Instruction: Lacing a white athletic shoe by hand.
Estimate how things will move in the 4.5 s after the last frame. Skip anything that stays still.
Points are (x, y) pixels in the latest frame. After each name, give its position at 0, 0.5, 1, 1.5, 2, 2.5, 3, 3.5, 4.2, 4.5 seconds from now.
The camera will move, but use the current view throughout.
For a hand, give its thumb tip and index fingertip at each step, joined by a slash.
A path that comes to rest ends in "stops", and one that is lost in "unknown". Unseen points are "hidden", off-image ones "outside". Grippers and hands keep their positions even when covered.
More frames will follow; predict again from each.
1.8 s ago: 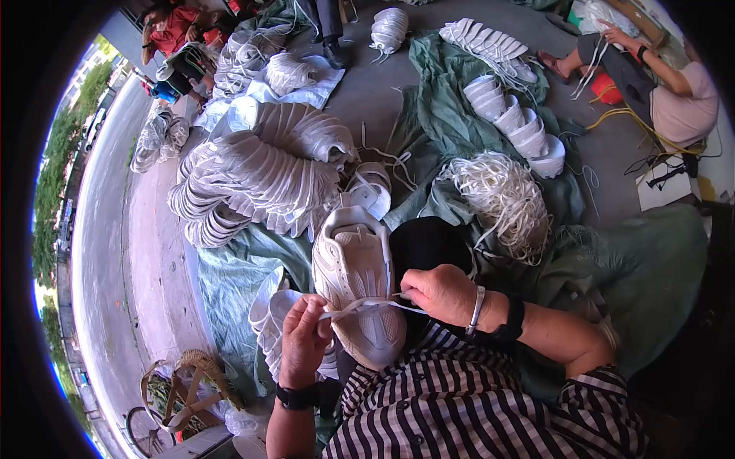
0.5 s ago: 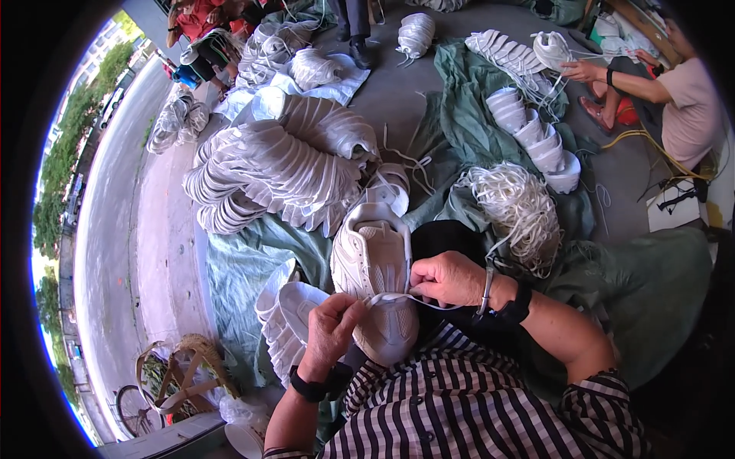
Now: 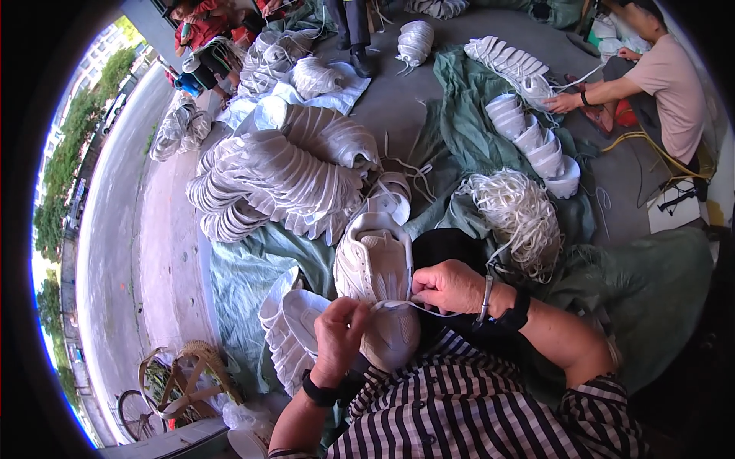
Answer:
white shoelace: (393, 303) hidden hidden hidden hidden hidden (376, 314) (383, 301) stops
white athletic shoe: (378, 290) (372, 259) (371, 244) (364, 248) (364, 253) (368, 256) (371, 271) (379, 294) stops
left hand: (365, 308)/(363, 314) (380, 300)/(383, 286) (401, 294)/(391, 278) (379, 268)/(378, 257) (391, 282)/(386, 280) (402, 288)/(390, 284) (359, 290)/(356, 288) (203, 328)/(210, 327) (359, 323)/(360, 315) (359, 288)/(360, 278)
right hand: (418, 297)/(421, 298) (404, 299)/(399, 290) (410, 296)/(401, 283) (405, 300)/(404, 289) (405, 313)/(417, 295) (412, 302)/(418, 296) (364, 310)/(357, 303) (632, 201)/(631, 200) (426, 271)/(428, 275) (424, 283)/(425, 280)

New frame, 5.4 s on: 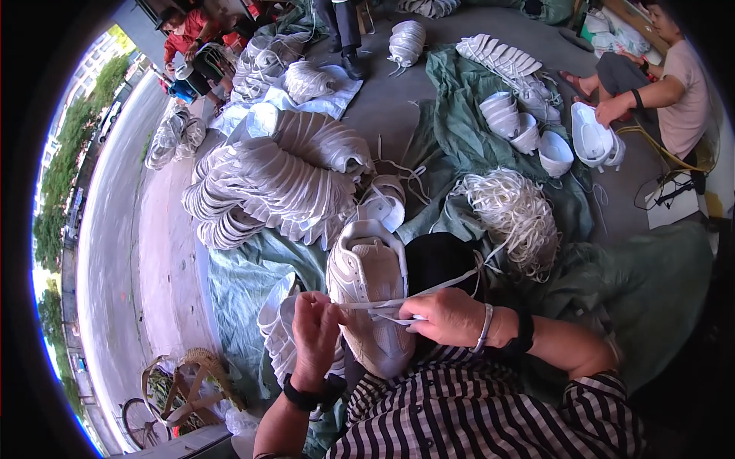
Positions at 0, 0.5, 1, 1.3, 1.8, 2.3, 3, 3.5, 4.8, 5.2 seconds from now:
white shoelace: (372, 306) (374, 301) (376, 304) (380, 307) (382, 301) (389, 311) (395, 313) (377, 310) (390, 316) (395, 311)
left hand: (329, 303)/(325, 301) (233, 280)/(234, 275) (243, 293)/(245, 290) (250, 310)/(253, 306) (355, 313)/(355, 295) (362, 307)/(363, 302) (372, 313)/(369, 303) (341, 308)/(346, 312) (350, 303)/(344, 308) (349, 309)/(359, 286)
right hand: (412, 327)/(405, 317) (417, 273)/(410, 264) (425, 317)/(429, 311) (459, 307)/(456, 312) (439, 267)/(433, 256) (412, 291)/(417, 285) (411, 296)/(418, 294) (415, 291)/(412, 288) (368, 281)/(361, 287) (364, 278)/(360, 287)

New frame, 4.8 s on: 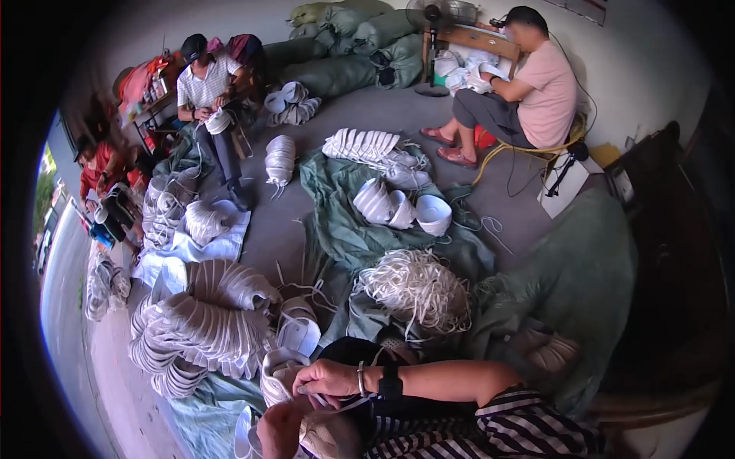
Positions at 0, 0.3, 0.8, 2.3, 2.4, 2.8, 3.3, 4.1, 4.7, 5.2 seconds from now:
white shoelace: (333, 411) (335, 406) (332, 407) (311, 416) (311, 416) (332, 422) (345, 388) (318, 397) (335, 390) (330, 393)
left hand: (297, 411)/(293, 416) (297, 415)/(296, 395) (301, 406)/(307, 408) (279, 384)/(287, 377) (278, 383)/(286, 377) (337, 416)/(332, 399) (195, 424)/(200, 421) (198, 387)/(202, 381) (316, 412)/(308, 396) (309, 402)/(304, 397)
right hand: (302, 389)/(300, 395) (298, 388)/(300, 396) (307, 386)/(304, 394) (319, 409)/(329, 401) (317, 406)/(329, 402) (322, 419)/(333, 423) (486, 250)/(484, 249) (527, 215)/(525, 219) (371, 331)/(369, 328) (359, 352)/(362, 344)

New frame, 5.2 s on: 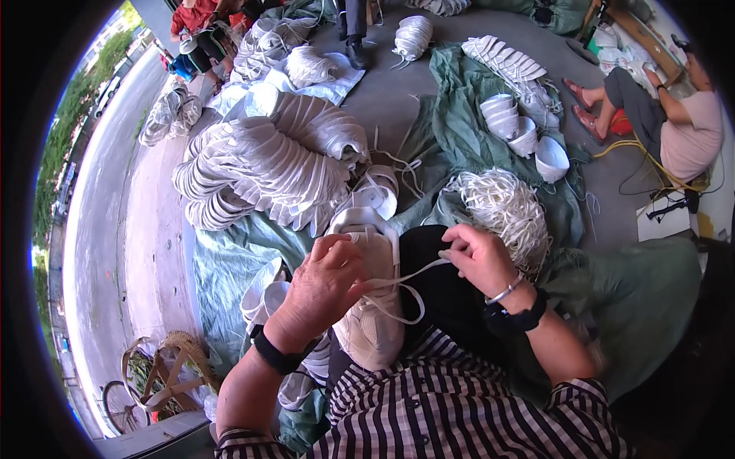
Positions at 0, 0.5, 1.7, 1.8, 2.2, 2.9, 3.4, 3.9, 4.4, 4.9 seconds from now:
white shoelace: (393, 285) (373, 291) (373, 287) (373, 287) (366, 293) (366, 287) (370, 291) (374, 288) (371, 291) (383, 288)
left hand: (364, 286)/(362, 278) (329, 266)/(320, 266) (244, 309)/(247, 307) (227, 298)/(226, 297) (177, 313)/(182, 304) (296, 278)/(303, 277) (340, 292)/(343, 300) (345, 279)/(343, 286) (347, 290)/(348, 278) (366, 283)/(365, 278)
right hand: (446, 252)/(454, 245) (410, 299)/(407, 300) (559, 226)/(550, 217) (579, 230)/(576, 224) (583, 241)/(584, 235) (403, 272)/(408, 271) (402, 278)/(401, 277) (405, 276)/(404, 276) (399, 276)/(399, 269) (401, 274)/(401, 267)

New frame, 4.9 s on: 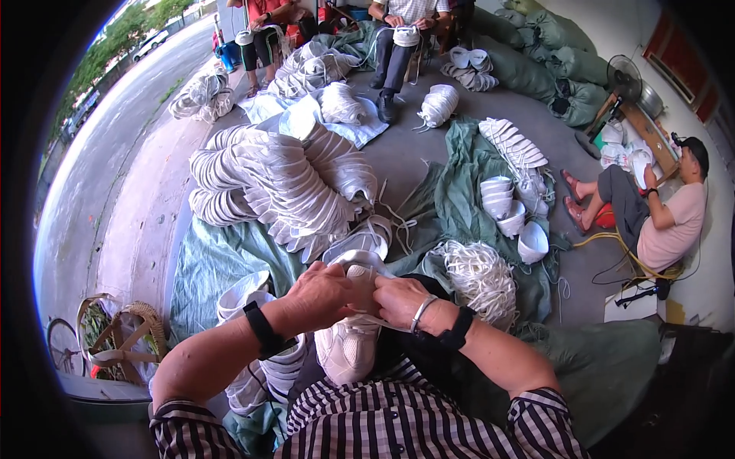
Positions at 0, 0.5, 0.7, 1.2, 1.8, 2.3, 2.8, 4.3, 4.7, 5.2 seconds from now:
white shoelace: (365, 318) (381, 308) (383, 312) (387, 310) (395, 311) (366, 317) (365, 314) (357, 319) stops
left hand: (354, 309)/(353, 305) (354, 297)/(356, 292) (346, 298)/(353, 289) (358, 302)/(368, 294) (378, 304)/(377, 298) (418, 372)/(424, 362) (351, 296)/(363, 289) (351, 299)/(349, 296) stops
right hand: (382, 311)/(383, 305) (434, 258)/(428, 262) (406, 281)/(403, 284) (418, 276)/(415, 276) (400, 278)/(400, 276) (381, 299)/(383, 297) (369, 302)/(376, 300) (376, 297)/(379, 295) (374, 300)/(379, 297) (378, 304)/(384, 302)

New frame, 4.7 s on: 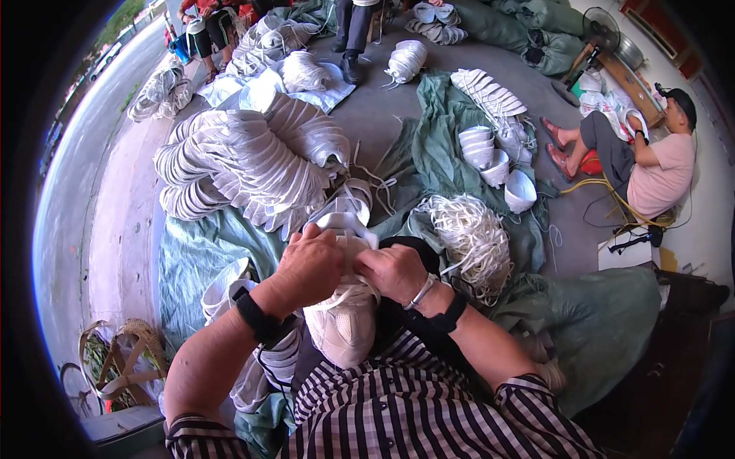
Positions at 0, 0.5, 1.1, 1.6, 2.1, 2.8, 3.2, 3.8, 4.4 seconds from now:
left hand: (337, 271)/(335, 267) (337, 271)/(335, 269) (334, 272)/(334, 272) (336, 276)/(337, 271) (345, 281)/(343, 272) (347, 315)/(346, 330) (127, 241)/(130, 227) (312, 290)/(315, 277) (321, 288)/(313, 281)
right hand: (359, 272)/(364, 267) (364, 275)/(371, 272) (360, 272)/(364, 268) (362, 273)/(363, 271) (350, 264)/(351, 270) (365, 287)/(373, 285) (472, 263)/(463, 270) (568, 250)/(562, 242) (400, 269)/(401, 266)

